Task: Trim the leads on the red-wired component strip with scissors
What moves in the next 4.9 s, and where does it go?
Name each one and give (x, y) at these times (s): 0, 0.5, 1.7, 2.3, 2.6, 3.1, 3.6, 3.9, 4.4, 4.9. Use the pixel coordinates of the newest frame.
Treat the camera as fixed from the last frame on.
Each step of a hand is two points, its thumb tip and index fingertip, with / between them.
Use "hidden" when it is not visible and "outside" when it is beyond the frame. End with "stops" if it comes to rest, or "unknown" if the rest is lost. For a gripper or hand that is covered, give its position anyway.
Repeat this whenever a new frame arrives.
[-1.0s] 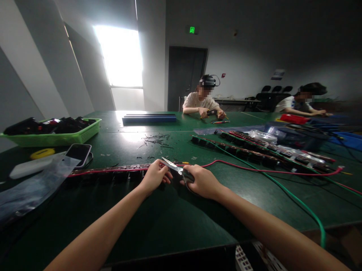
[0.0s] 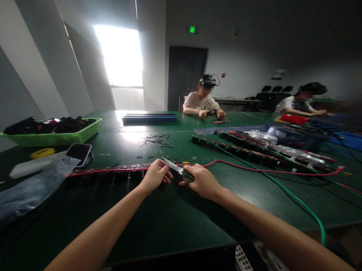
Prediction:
black-handled metal scissors: (180, 170) (185, 163) (180, 170) (180, 171) (180, 171) (180, 170) (180, 170) (180, 170) (186, 163) (183, 165)
right hand: (180, 184)/(182, 171) (186, 173)/(188, 165) (186, 181)/(183, 169) (186, 181)/(182, 169) (186, 181)/(182, 169) (186, 181)/(182, 169) (186, 181)/(182, 169) (186, 182)/(182, 169) (190, 170)/(189, 165) (186, 178)/(188, 166)

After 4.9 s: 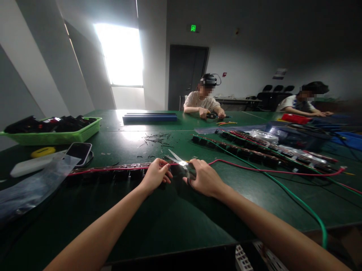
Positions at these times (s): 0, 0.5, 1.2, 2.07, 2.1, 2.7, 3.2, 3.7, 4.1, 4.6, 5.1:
right hand: (186, 177)/(189, 165) (187, 180)/(186, 171) (186, 179)/(186, 170) (180, 184)/(185, 172) (180, 184)/(185, 172) (187, 172)/(189, 165) (191, 176)/(185, 166) (186, 180)/(186, 169) (186, 181)/(185, 171) (185, 180)/(185, 170) (181, 185)/(183, 170)

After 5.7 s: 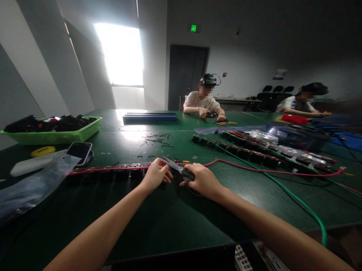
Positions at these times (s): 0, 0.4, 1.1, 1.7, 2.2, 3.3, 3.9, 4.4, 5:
black-handled metal scissors: (180, 169) (184, 165) (183, 164) (180, 170) (181, 170) (181, 169) (180, 170) (186, 162) (186, 162)
right hand: (181, 185)/(184, 170) (183, 177)/(186, 170) (189, 176)/(186, 167) (187, 181)/(184, 170) (187, 181)/(184, 169) (186, 181)/(184, 168) (185, 181)/(184, 168) (187, 172)/(187, 165) (192, 171)/(188, 164)

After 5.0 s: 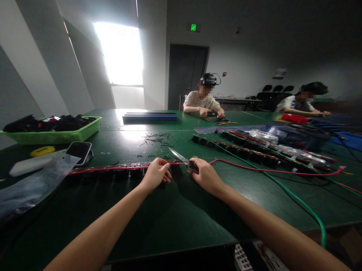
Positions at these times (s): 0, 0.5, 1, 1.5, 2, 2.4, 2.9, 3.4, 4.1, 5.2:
black-handled metal scissors: (186, 162) (185, 161) (180, 168) (180, 168) (180, 168) (180, 168) (180, 168) (180, 168) stops
right hand: (192, 171)/(188, 163) (190, 172)/(189, 163) (188, 179)/(184, 166) (189, 178)/(184, 166) (189, 178)/(184, 165) (189, 178)/(184, 166) (189, 178)/(184, 165) (189, 178)/(183, 166) (189, 179)/(183, 167) (191, 175)/(184, 168)

